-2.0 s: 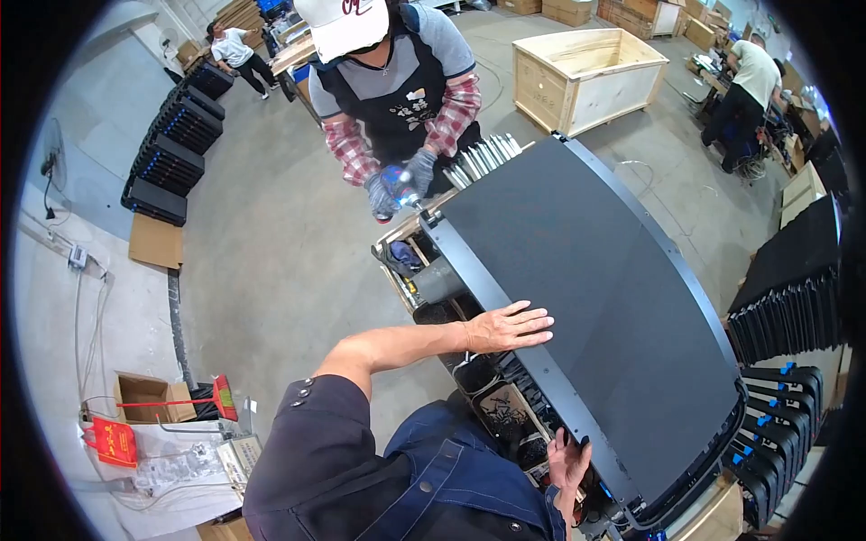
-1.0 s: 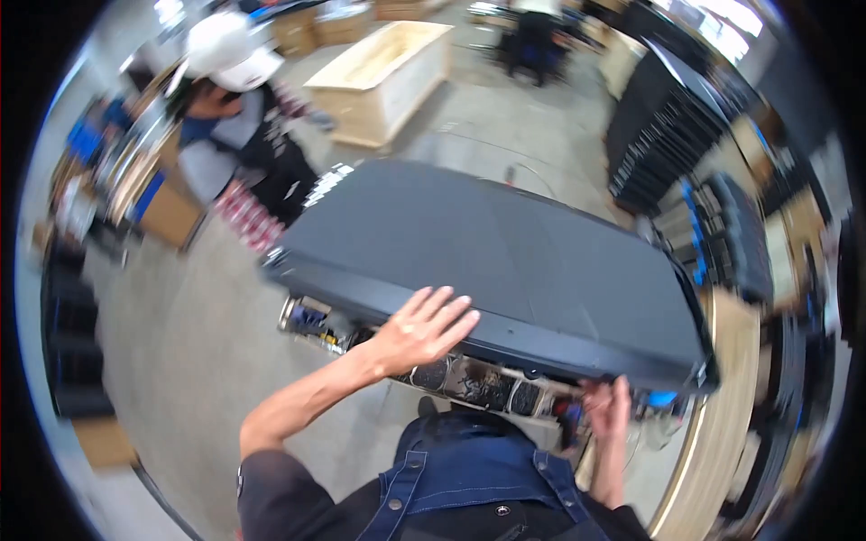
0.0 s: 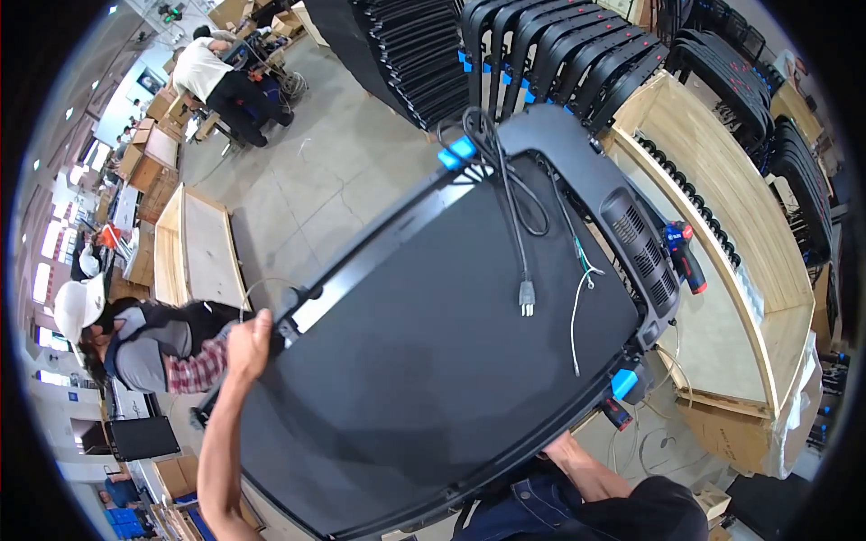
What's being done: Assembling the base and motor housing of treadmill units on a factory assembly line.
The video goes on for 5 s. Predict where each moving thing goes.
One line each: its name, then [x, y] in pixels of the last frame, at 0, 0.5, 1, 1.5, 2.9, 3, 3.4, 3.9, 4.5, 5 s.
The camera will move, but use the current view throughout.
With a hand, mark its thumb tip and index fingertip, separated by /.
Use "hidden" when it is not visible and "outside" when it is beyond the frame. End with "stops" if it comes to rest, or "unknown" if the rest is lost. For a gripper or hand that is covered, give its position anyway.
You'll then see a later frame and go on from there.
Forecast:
black treadmill base with motor housing: [453, 331] [461, 342] [430, 372] [397, 429] [458, 380] stops
blue and red cordless drill: [613, 410] [613, 410] [613, 410] [613, 410] [593, 395] [594, 393] [634, 411] [627, 417] [627, 421] [641, 419]
left hand: [265, 312]/[259, 336] [306, 330]/[297, 323] [381, 524]/[369, 516] [376, 526]/[366, 517] [550, 436]/[545, 433] [548, 439]/[544, 434] [547, 440]/[541, 436] [559, 457]/[560, 454] [559, 476]/[559, 472] [559, 476]/[566, 474]
right hand: [550, 391]/[529, 389] [540, 371]/[524, 372] [515, 401]/[508, 396] [524, 471]/[525, 464] [593, 415]/[592, 372] [593, 413]/[596, 369] [644, 422]/[639, 408] [631, 447]/[623, 434] [639, 450]/[620, 439] [651, 451]/[637, 435]

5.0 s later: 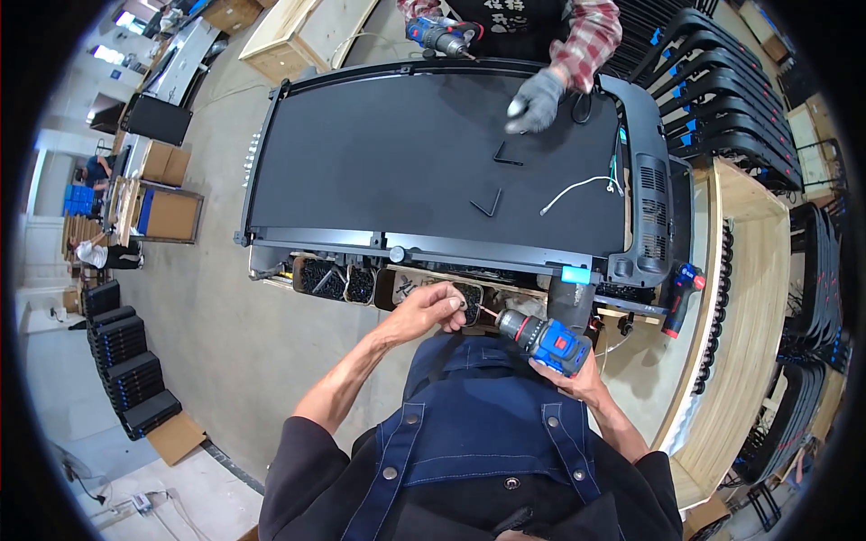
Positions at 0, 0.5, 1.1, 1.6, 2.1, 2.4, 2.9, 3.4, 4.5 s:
blue and red cordless drill: [549, 344] [552, 344] [563, 334] [598, 334] [612, 330] [620, 332] [618, 306] [599, 269] [587, 264]
black L-shaped bracket: [489, 207] [489, 207] [489, 207] [489, 207] [482, 221] [525, 253] [545, 250] [550, 254] [549, 257]
left hand: [457, 299]/[461, 308] [472, 307]/[476, 314] [468, 266]/[471, 277] [486, 191]/[498, 176] [483, 214]/[478, 205] [515, 251]/[504, 248] [538, 243]/[536, 237] [543, 245]/[540, 238] [549, 246]/[550, 242]
right hand: [533, 372]/[537, 344] [538, 368]/[546, 341] [546, 358]/[553, 335] [570, 353]/[580, 328] [583, 343]/[593, 320] [592, 346]/[601, 321] [605, 329]/[607, 307] [605, 298]/[613, 288] [598, 287]/[599, 271]

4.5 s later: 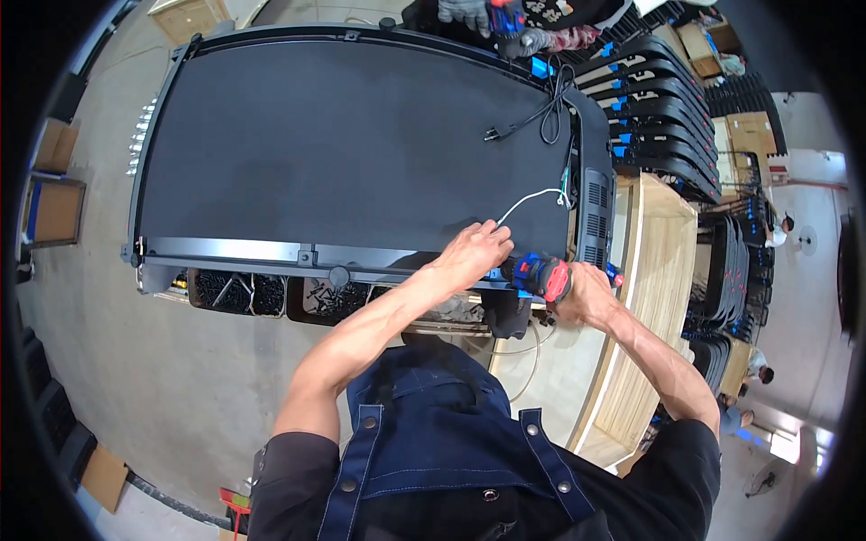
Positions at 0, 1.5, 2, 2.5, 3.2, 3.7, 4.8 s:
black treadmill base with motor housing: [379, 151] [379, 151] [379, 151] [379, 151] [379, 151] [379, 151] [362, 141]
blue and red cordless drill: [541, 277] [526, 337] [537, 340] [566, 313] [550, 290] [541, 299] hidden
left hand: [499, 255]/[501, 252] [439, 323]/[444, 318] [463, 320]/[464, 320] [507, 299]/[515, 302] [501, 295]/[511, 304] [355, 292]/[340, 274] [312, 267]/[315, 248]
right hand: [556, 302]/[555, 286] [519, 365]/[516, 344] [528, 371]/[526, 347] [556, 340]/[559, 317] [565, 303]/[557, 276] [577, 319]/[554, 289] [425, 245]/[401, 238]

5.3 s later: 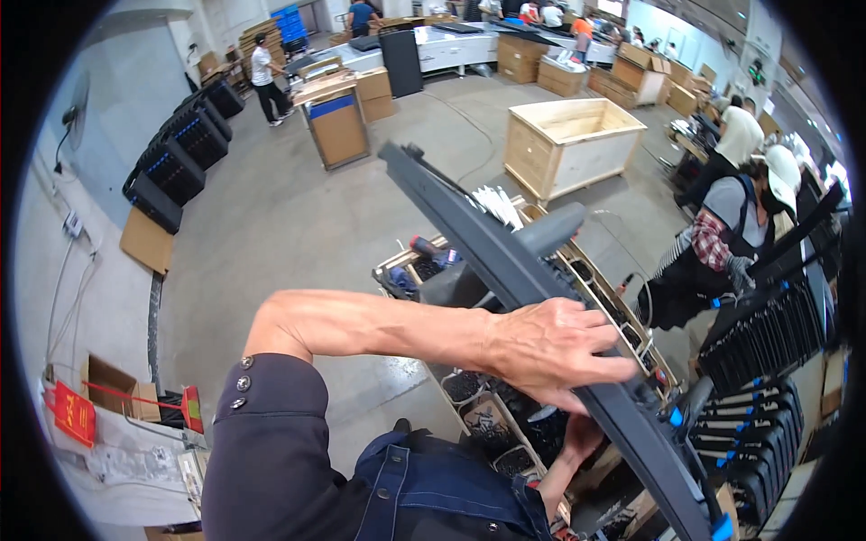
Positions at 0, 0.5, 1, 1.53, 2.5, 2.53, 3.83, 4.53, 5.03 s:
black treadmill base with motor housing: [575, 338] [440, 258] [334, 203] [349, 169] [338, 132] [338, 133] [337, 125] stops
left hand: [579, 408]/[620, 368] [273, 303]/[277, 221] [214, 169]/[214, 124] [285, 131]/[295, 134] [292, 131]/[297, 132] [293, 130]/[298, 131] [312, 179]/[310, 185] [320, 254]/[320, 258] [363, 320]/[361, 326]
right hand: [610, 415]/[602, 402] [516, 302]/[504, 292] [376, 216]/[371, 215] [367, 137]/[362, 140] [373, 97]/[367, 101] [374, 98]/[369, 101] [281, 227]/[279, 232] [273, 306]/[274, 310] [334, 406]/[327, 405]

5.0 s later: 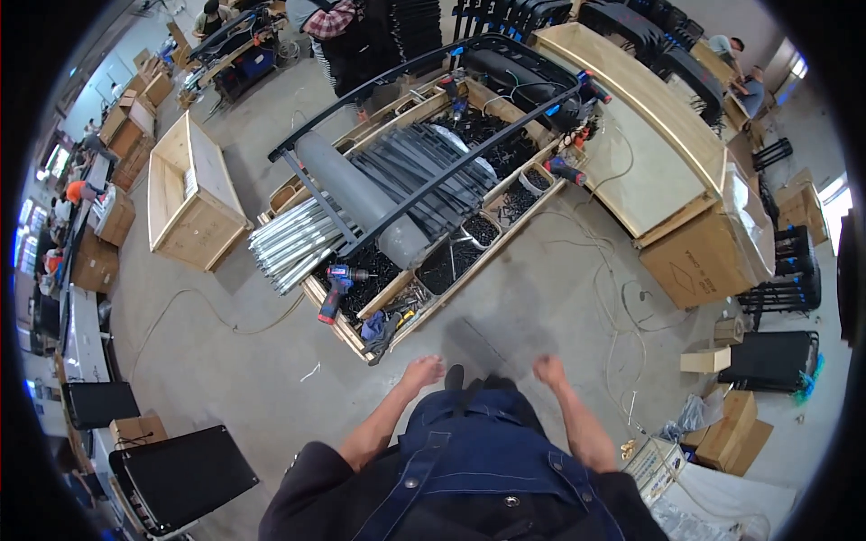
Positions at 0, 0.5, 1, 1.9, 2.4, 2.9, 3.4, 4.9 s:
long black strip: hidden [451, 202] [470, 219] [481, 113] [427, 94] [427, 121] [432, 134] hidden
treadmill deck board with black belt: hidden [434, 95] [434, 95] [434, 95] [434, 99] [431, 98] [414, 95] [418, 140]
left hand: [430, 361]/[435, 366] [466, 461]/[464, 466] [476, 373]/[481, 375] [463, 109]/[452, 125] [348, 48]/[362, 63] [388, 82]/[386, 90] [398, 99]/[399, 106] [361, 214]/[368, 221]
right hand: [531, 364]/[533, 371] [451, 220]/[454, 206] [502, 241]/[491, 239] [531, 143]/[518, 141] [448, 116]/[440, 110] [442, 132]/[436, 126] [438, 141]/[437, 150] [540, 84]/[543, 90]

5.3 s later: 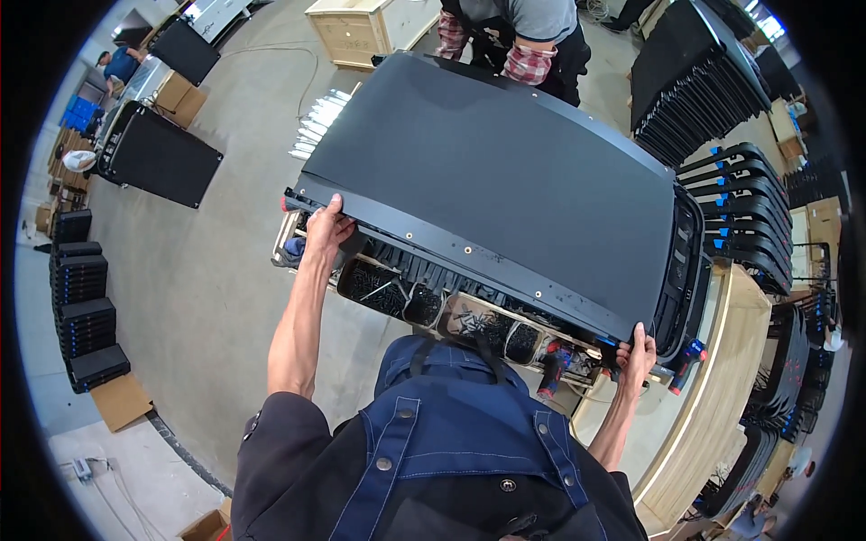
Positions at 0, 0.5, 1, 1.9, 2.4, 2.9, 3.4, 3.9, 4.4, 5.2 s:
treadmill deck board with black belt: [494, 189] [493, 190] [492, 196] [529, 207] [532, 225] stops
black pneumatic screwdriver with hose: hidden hidden hidden [671, 394] [657, 390] [629, 391] [659, 417] [635, 496] [615, 468] [626, 445]
left hand: [340, 197]/[344, 206] [339, 211]/[345, 223] [356, 216]/[381, 226] [331, 211]/[359, 222] [421, 364]/[409, 370] [423, 376]/[415, 381] [441, 336]/[436, 339] [541, 364]/[537, 361] [532, 372]/[526, 360] [543, 356]/[538, 357]
right hand: [643, 322]/[638, 338] [635, 331]/[630, 336] [625, 353]/[634, 354] [642, 375]/[649, 373] [637, 397]/[639, 397] [624, 386]/[625, 386] [657, 406]/[660, 408] [660, 494]/[656, 476] [620, 461]/[620, 455] [623, 438]/[626, 430]

